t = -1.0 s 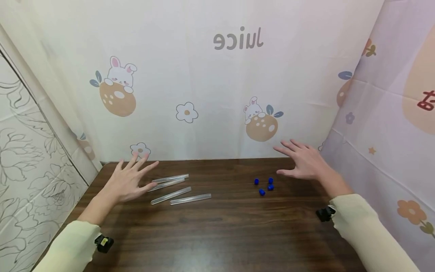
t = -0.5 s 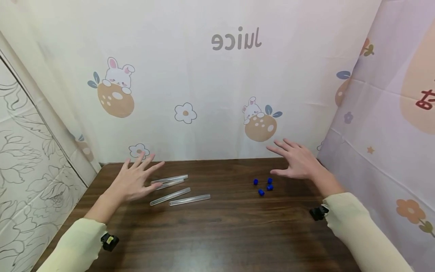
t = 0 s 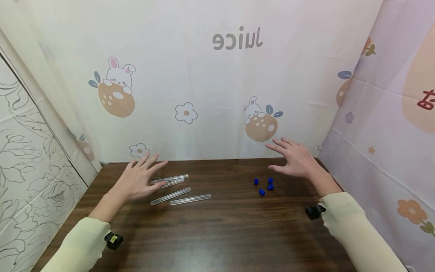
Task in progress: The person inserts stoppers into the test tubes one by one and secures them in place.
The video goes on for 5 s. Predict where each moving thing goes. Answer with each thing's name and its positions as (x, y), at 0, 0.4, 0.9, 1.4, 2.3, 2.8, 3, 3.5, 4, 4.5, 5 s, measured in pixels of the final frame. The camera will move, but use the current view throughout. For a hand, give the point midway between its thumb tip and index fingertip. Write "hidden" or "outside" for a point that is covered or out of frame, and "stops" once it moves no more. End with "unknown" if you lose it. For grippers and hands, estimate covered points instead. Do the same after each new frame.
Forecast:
left hand: (171, 172) (173, 172) (178, 174) (183, 179) (189, 181) (194, 184) (196, 188) (199, 193) (199, 197) stops
right hand: (276, 156) (275, 155) (272, 157) (267, 163) (264, 170) (262, 173) (261, 175) (261, 179) (261, 182) stops

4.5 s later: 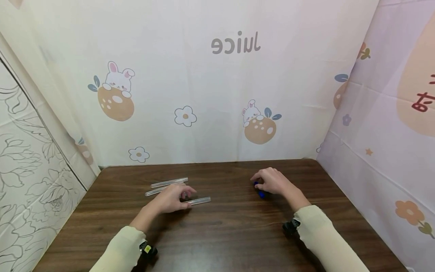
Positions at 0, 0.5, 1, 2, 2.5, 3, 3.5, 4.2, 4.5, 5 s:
clear test tube: (190, 202) (190, 202) (190, 202) (189, 201) (189, 197) (188, 192) (186, 190) (184, 187) (183, 185) (181, 182)
blue stopper: (256, 184) (256, 184) (255, 183) (255, 184) (257, 181) (257, 178) (257, 176) (255, 173) (254, 171) (253, 170)
left hand: (200, 201) (197, 203) (198, 203) (198, 203) (197, 198) (194, 194) (192, 192) (190, 189) (189, 187) (187, 184)
right hand: (260, 185) (260, 184) (261, 186) (262, 187) (263, 183) (263, 180) (262, 178) (260, 175) stops

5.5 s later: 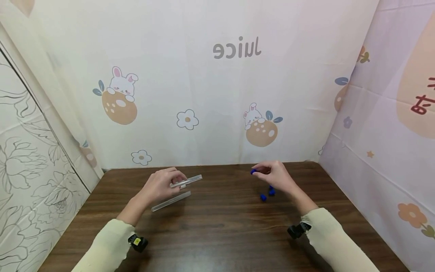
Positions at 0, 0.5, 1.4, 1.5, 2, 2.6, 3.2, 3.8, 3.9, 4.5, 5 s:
clear test tube: (182, 183) (180, 181) (182, 178) (183, 179) (183, 181) (184, 182) (189, 182) (194, 183) (194, 183) (196, 182) (198, 182)
blue stopper: (254, 172) (251, 172) (250, 171) (250, 171) (249, 173) (248, 174) (243, 175) (240, 179) (240, 179) (234, 178) (231, 179)
left hand: (188, 185) (186, 183) (187, 181) (187, 181) (188, 183) (191, 184) (196, 185) (201, 185) (202, 185) (204, 185) (206, 185)
right hand: (260, 173) (259, 173) (258, 172) (258, 172) (257, 173) (256, 176) (252, 178) (248, 181) (248, 181) (242, 181) (240, 181)

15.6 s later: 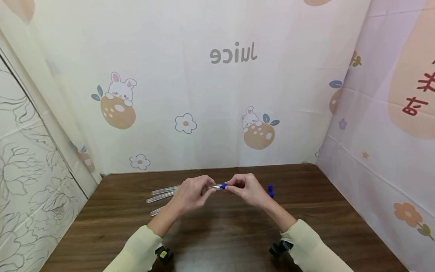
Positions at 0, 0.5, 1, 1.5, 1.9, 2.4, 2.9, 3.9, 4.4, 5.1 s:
left hand: (221, 190) (221, 188) (222, 189) (223, 187) (223, 187) (222, 188) (222, 188) (215, 188) (212, 189) (207, 188)
right hand: (232, 189) (233, 188) (233, 188) (233, 186) (233, 182) (231, 184) (231, 185) (230, 184) (234, 183) (238, 178)

